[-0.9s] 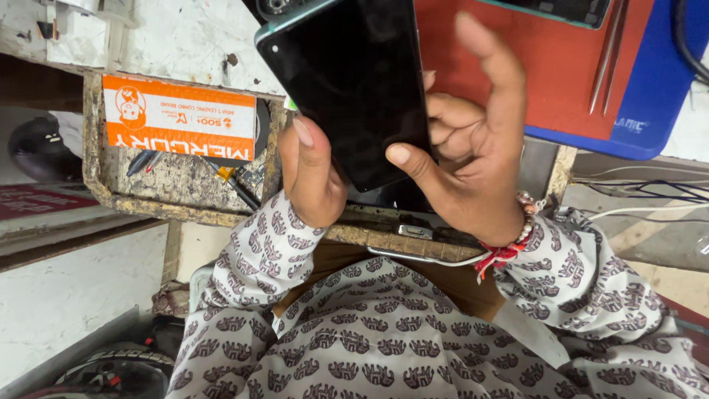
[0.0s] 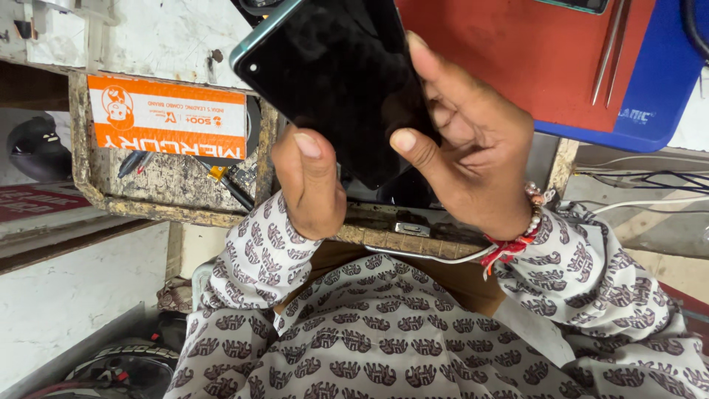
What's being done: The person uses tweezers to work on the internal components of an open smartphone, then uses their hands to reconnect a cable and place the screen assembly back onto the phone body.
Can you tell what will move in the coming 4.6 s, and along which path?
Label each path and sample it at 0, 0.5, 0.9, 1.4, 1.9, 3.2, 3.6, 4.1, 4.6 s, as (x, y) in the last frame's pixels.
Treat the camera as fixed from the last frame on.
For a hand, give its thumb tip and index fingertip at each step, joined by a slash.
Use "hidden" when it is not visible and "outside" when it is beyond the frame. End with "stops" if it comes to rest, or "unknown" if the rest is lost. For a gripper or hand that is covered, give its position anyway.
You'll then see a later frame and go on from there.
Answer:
left hand: (311, 143)/(347, 98) (311, 147)/(342, 90) (315, 147)/(342, 100) (318, 148)/(345, 95) (320, 147)/(343, 94) (319, 149)/(334, 162) (317, 150)/(340, 148) (317, 149)/(348, 100) (319, 143)/(350, 102)

